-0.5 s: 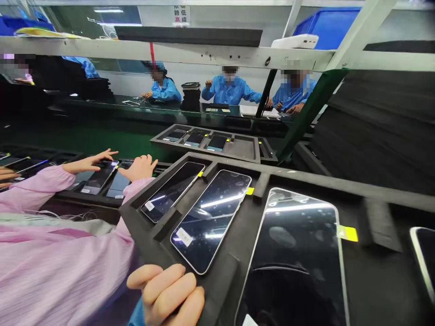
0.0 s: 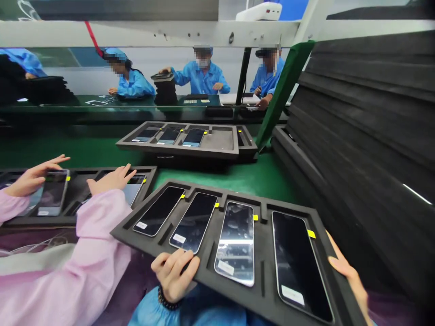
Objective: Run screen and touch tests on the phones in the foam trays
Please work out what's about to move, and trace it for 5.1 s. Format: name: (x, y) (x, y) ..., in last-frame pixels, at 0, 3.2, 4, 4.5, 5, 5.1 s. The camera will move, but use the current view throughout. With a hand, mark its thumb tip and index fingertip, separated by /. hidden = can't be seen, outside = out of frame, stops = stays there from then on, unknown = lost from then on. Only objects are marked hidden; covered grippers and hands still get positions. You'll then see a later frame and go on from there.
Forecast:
black foam tray with four phones: (212, 237) (221, 156) (225, 155) (220, 160) stops
left hand: (190, 269)/(206, 260) (196, 153)/(189, 145) (240, 162)/(242, 142) (228, 160)/(241, 161) (228, 160)/(246, 156) (224, 162)/(241, 145)
right hand: (330, 258)/(315, 233) (271, 171)/(274, 156) (270, 164)/(265, 161) (248, 172)/(266, 160) (251, 168)/(268, 156) (261, 167)/(276, 155)

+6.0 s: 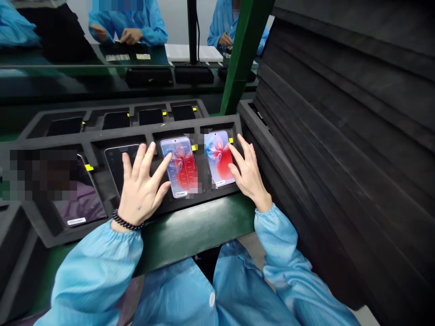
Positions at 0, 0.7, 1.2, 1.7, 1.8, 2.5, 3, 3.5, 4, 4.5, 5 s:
left hand: (170, 182)/(173, 157) (170, 179)/(179, 157) (178, 174)/(175, 149) (165, 209)/(175, 192) (168, 210)/(171, 187) (158, 168)/(160, 144) (163, 167)/(163, 145) (175, 165)/(175, 144) (168, 185)/(171, 163) (166, 196)/(169, 175) (168, 205)/(170, 182)
right hand: (228, 165)/(225, 145) (225, 155)/(218, 144) (235, 154)/(241, 137) (245, 156)/(234, 157) (243, 155)/(240, 147) (218, 153)/(215, 139) (210, 155)/(206, 141) (188, 161)/(181, 152) (192, 175)/(186, 171) (189, 185)/(183, 181) (197, 196)/(192, 198)

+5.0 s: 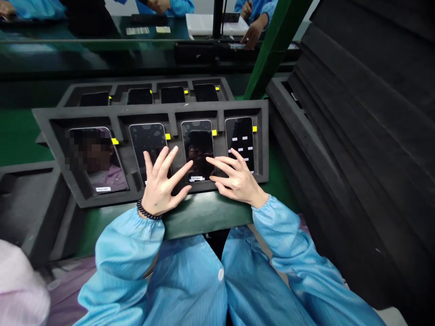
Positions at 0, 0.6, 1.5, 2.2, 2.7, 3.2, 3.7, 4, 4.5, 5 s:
left hand: (189, 184)/(194, 162) (194, 175)/(190, 143) (222, 162)/(232, 146) (231, 167)/(241, 149) (233, 177)/(242, 164) (235, 174)/(246, 148) (220, 164)/(225, 136) (189, 175)/(192, 152) (211, 144)/(213, 125) (209, 143)/(211, 125)
right hand: (217, 180)/(212, 180) (239, 167)/(227, 163) (267, 159)/(253, 149) (250, 161)/(243, 150) (255, 169)/(245, 164) (253, 180)/(243, 178) (262, 179)/(248, 178) (252, 178)/(241, 176) (236, 135)/(232, 123) (233, 136)/(229, 124)

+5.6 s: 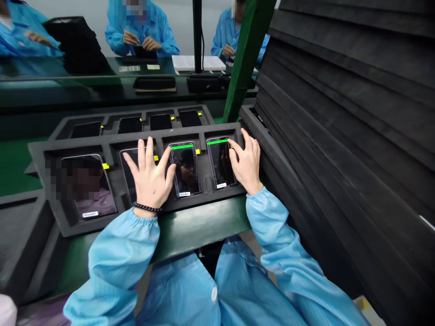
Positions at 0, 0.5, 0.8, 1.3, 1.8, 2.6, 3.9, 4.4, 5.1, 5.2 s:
right hand: (232, 149)/(228, 140) (233, 160)/(229, 150) (234, 167)/(230, 157) (237, 183)/(233, 172) (237, 185)/(234, 187) (181, 198)/(175, 189) (185, 203)/(181, 197) (202, 194)/(201, 196) (191, 152)/(187, 147) (193, 154)/(190, 148)

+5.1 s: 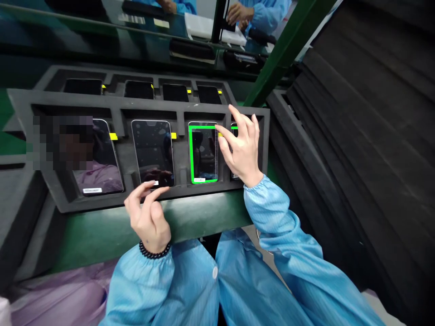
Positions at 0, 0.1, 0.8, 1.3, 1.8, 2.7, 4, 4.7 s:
left hand: (155, 202)/(167, 187) (154, 203)/(169, 194) stops
right hand: (219, 136)/(212, 129) (219, 137)/(214, 131) (221, 168)/(215, 159) (226, 178)/(218, 180) (239, 138)/(234, 127) (238, 182)/(231, 175) (241, 174)/(254, 141) (239, 173)/(255, 136)

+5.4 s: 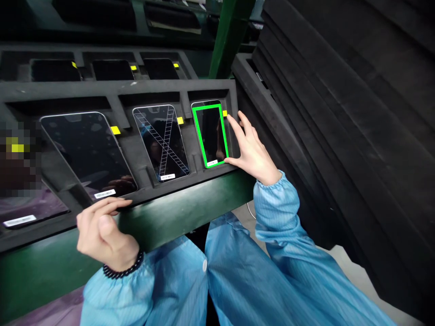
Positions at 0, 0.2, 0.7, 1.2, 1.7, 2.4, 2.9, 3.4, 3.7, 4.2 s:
right hand: (219, 159)/(227, 115) (223, 155)/(226, 115) (224, 153)/(227, 116) (228, 144)/(231, 117) (220, 120)/(217, 103) (216, 155)/(211, 143) (214, 163)/(207, 163) (197, 122)/(192, 105) (202, 129)/(197, 114) (216, 149)/(212, 134)

